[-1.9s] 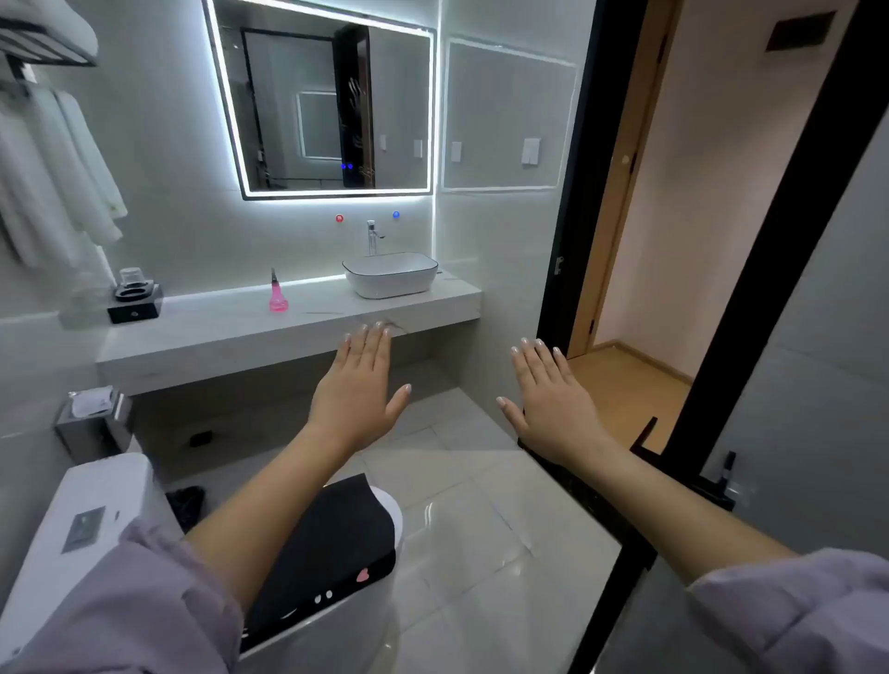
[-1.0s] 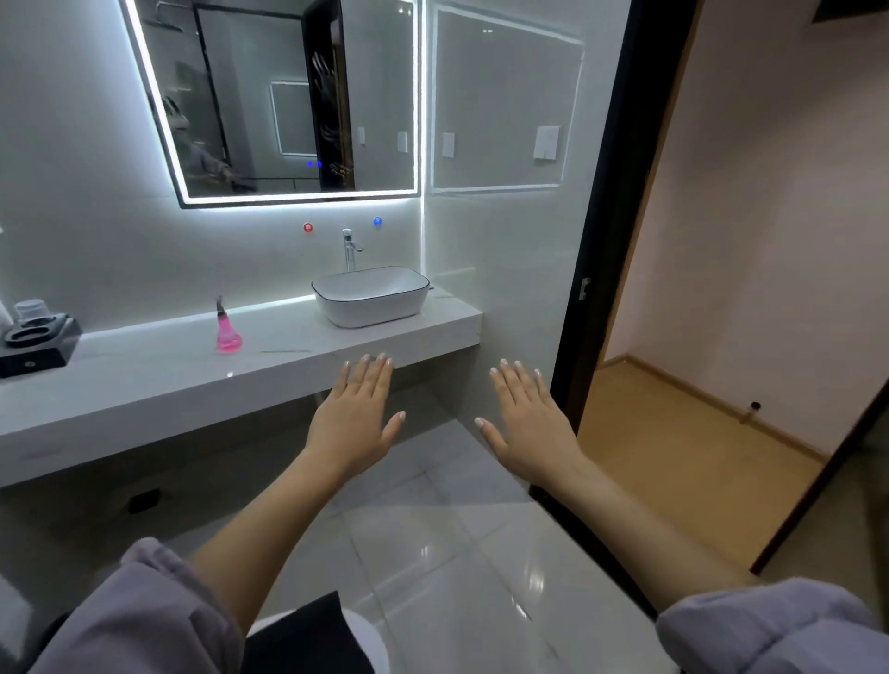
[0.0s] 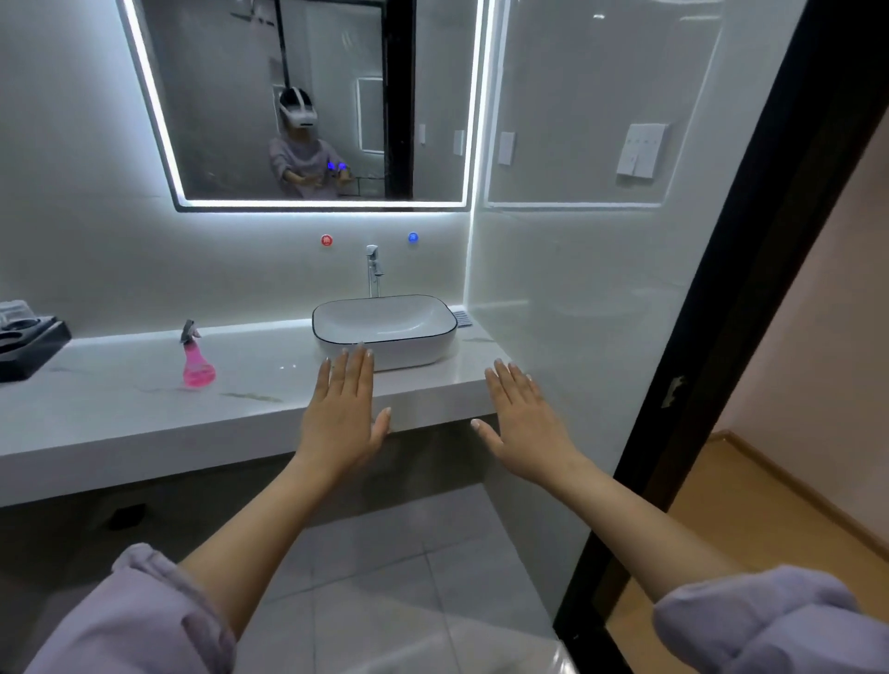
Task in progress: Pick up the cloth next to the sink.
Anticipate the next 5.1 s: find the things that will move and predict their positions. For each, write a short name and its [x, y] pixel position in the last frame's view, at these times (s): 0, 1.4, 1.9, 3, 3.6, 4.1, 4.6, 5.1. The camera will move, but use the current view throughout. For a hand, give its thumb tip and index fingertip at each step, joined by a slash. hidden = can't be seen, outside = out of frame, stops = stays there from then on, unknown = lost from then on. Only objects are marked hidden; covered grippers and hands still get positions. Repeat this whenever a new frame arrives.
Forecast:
left hand: [391, 404]/[364, 349] [387, 282]/[369, 266] [404, 261]/[384, 249] [420, 273]/[408, 263] [438, 293]/[432, 289] [443, 310]/[437, 309] [444, 318]/[441, 320] [442, 304]/[440, 305]
right hand: [474, 415]/[491, 361] [426, 278]/[438, 261] [436, 260]/[439, 252] [448, 281]/[454, 270] [456, 299]/[465, 295] [458, 317]/[466, 316] [459, 321]/[461, 320] [459, 304]/[460, 308]

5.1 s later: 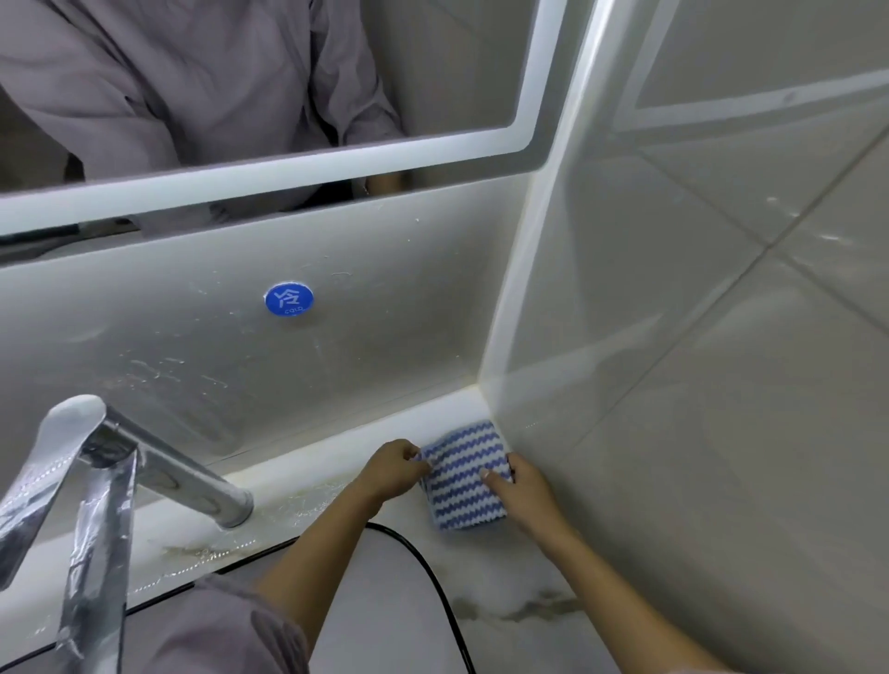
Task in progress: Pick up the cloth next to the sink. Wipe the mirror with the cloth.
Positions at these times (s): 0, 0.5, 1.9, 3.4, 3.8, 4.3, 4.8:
blue and white striped cloth: [467, 475] [488, 480] [427, 639] hidden hidden hidden hidden
left hand: [428, 461]/[422, 465] [445, 446]/[454, 461] outside unknown
right hand: [482, 470]/[482, 476] [500, 479]/[478, 445] [441, 607]/[395, 569] unknown

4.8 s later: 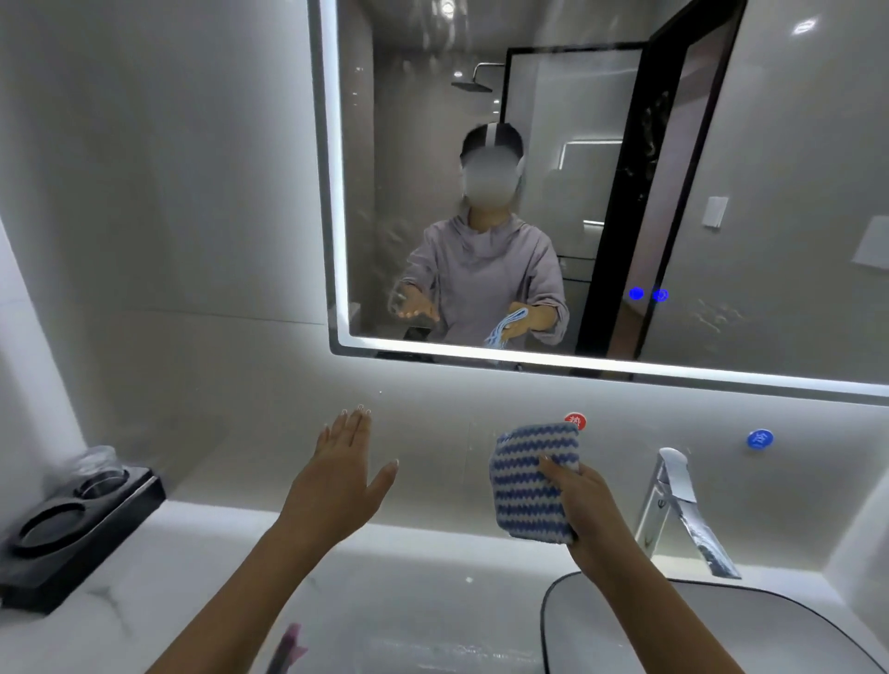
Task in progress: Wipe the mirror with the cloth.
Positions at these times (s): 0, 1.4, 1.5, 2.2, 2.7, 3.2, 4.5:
blue and white striped cloth: [536, 481] [480, 188] [457, 199] [442, 235] [442, 243] [409, 318] [389, 205]
left hand: [398, 449]/[364, 395] [361, 284]/[348, 238] [367, 282]/[350, 237] stops
right hand: [539, 464]/[531, 464] [470, 190]/[476, 193] [437, 201]/[457, 194] [421, 241]/[430, 214] [422, 240]/[452, 208] [387, 327]/[394, 290] [358, 212]/[369, 166]

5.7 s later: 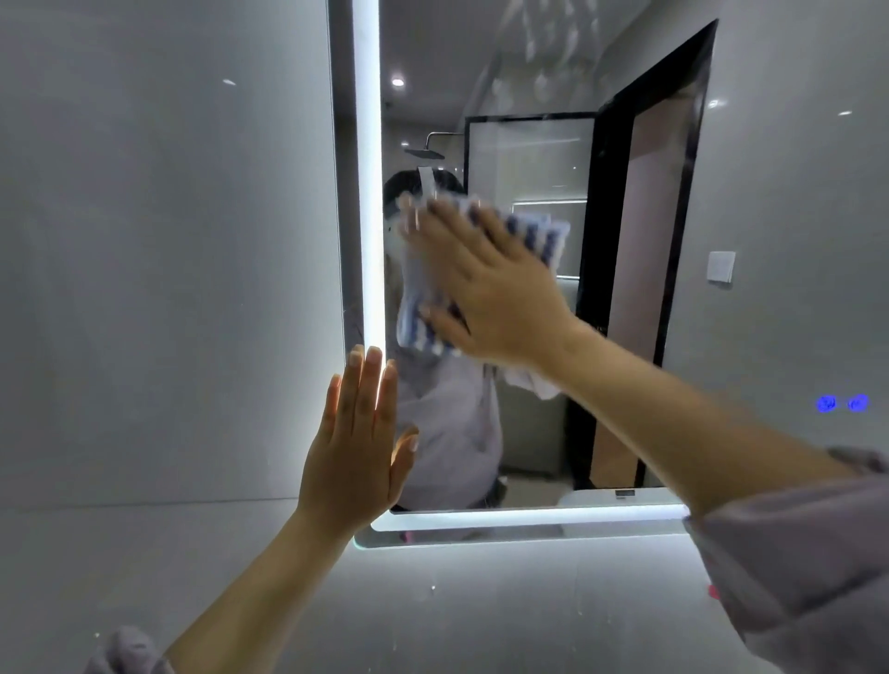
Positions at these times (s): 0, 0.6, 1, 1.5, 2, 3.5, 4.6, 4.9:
blue and white striped cloth: [476, 275] [474, 259] [497, 445] [572, 347] [620, 279] [688, 308] [693, 272] [586, 210]
left hand: [417, 419]/[388, 354] [418, 420]/[390, 355] [424, 423]/[393, 356] [418, 423]/[391, 357] [417, 423]/[390, 358] [432, 433]/[389, 356] [451, 352]/[415, 282] [449, 353]/[412, 285]
right hand: [420, 291]/[410, 214] [423, 287]/[443, 212] [460, 477]/[456, 413] [520, 372]/[536, 297] [564, 290]/[612, 223] [639, 331]/[662, 260] [633, 286]/[674, 213] [524, 234]/[557, 147]

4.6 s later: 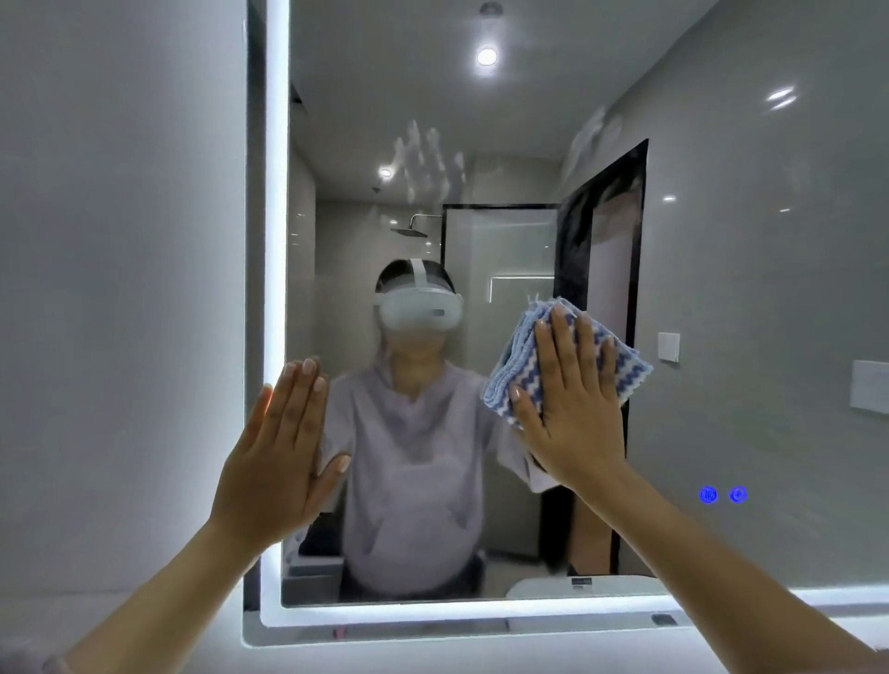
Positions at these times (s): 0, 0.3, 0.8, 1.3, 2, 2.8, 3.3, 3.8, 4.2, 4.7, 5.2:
blue and white striped cloth: [564, 371] [465, 317] [359, 276] [473, 260] [507, 263] [362, 231] [566, 219] [525, 204] [361, 181] [391, 180] [613, 161]
right hand: [515, 382]/[547, 319] [413, 335]/[440, 265] [314, 305]/[324, 231] [423, 283]/[439, 211] [455, 272]/[491, 211] [320, 253]/[329, 183] [526, 221]/[560, 164] [478, 205]/[521, 144] [304, 204]/[331, 132] [349, 205]/[359, 131] [571, 163]/[610, 104]

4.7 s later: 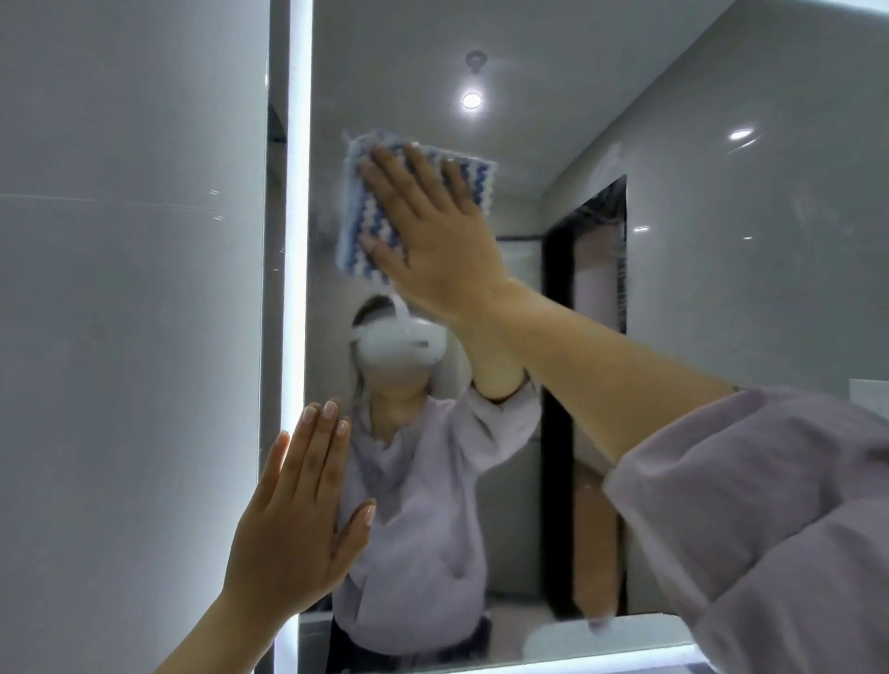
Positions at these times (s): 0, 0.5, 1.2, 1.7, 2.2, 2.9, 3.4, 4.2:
blue and white striped cloth: [413, 213] [631, 192] [415, 207] [380, 215] [654, 207] [536, 358] [617, 368] [677, 364]
right hand: [371, 239]/[379, 165] [591, 194]/[624, 139] [361, 221]/[387, 148] [338, 249]/[341, 174] [611, 210]/[647, 154] [485, 378]/[517, 311] [574, 384]/[592, 323] [635, 374]/[669, 311]

